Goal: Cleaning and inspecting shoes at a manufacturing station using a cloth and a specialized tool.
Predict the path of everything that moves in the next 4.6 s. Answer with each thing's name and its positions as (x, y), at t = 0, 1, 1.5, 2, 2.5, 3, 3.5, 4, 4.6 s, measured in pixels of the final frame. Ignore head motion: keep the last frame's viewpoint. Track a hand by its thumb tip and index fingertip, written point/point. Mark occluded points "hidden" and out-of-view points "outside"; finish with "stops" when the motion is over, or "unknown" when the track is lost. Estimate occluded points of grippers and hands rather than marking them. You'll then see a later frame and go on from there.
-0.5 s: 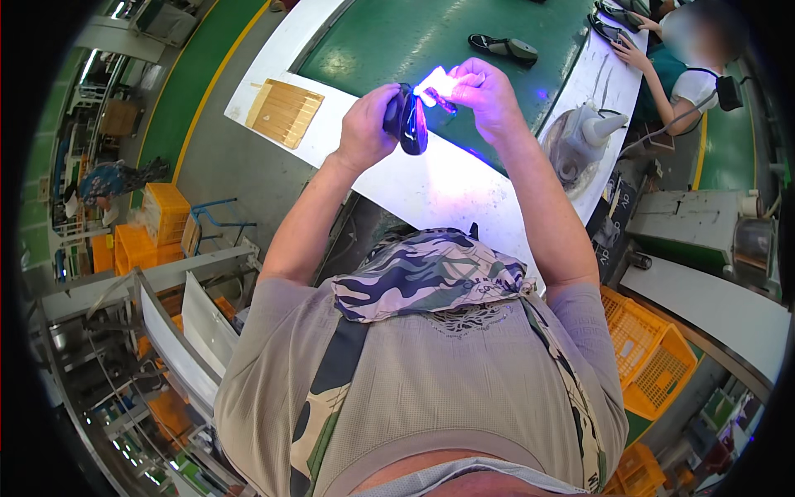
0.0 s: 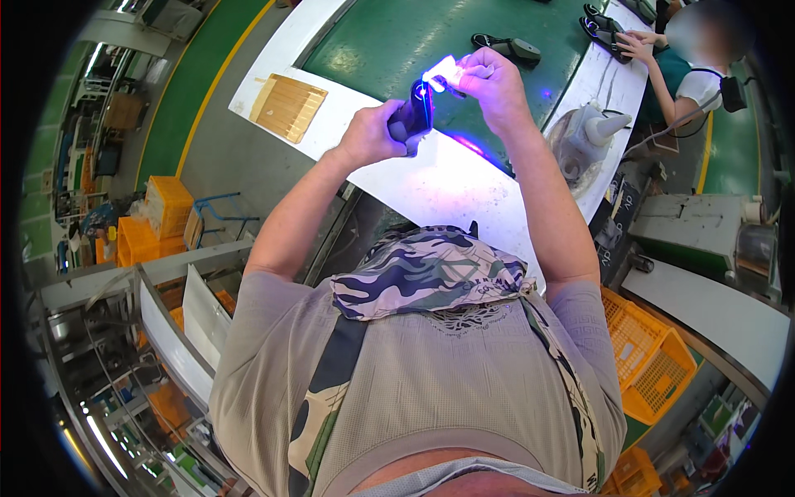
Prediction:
glossy black wedge shoe: (412, 116) (399, 159) (397, 160) (411, 190) (424, 219) (421, 222) (373, 219) (192, 261) (183, 405)
small UV light tool with white cloth: (446, 76) (439, 99) (430, 140) (442, 166) (457, 196) (455, 208) (409, 199) (399, 167) (429, 175)
left hand: (406, 144)/(405, 109) (398, 159)/(414, 141) (393, 143)/(410, 144) (399, 168)/(424, 171) (412, 198)/(435, 203) (406, 206)/(434, 206) (360, 209)/(386, 200) (182, 272)/(185, 251) (160, 416)/(156, 419)
right hand: (455, 78)/(461, 70) (441, 106)/(452, 100) (436, 144)/(449, 134) (445, 176)/(453, 162) (461, 206)/(475, 192) (458, 218)/(474, 207) (423, 202)/(437, 190) (407, 174)/(413, 161) (427, 175)/(427, 164)

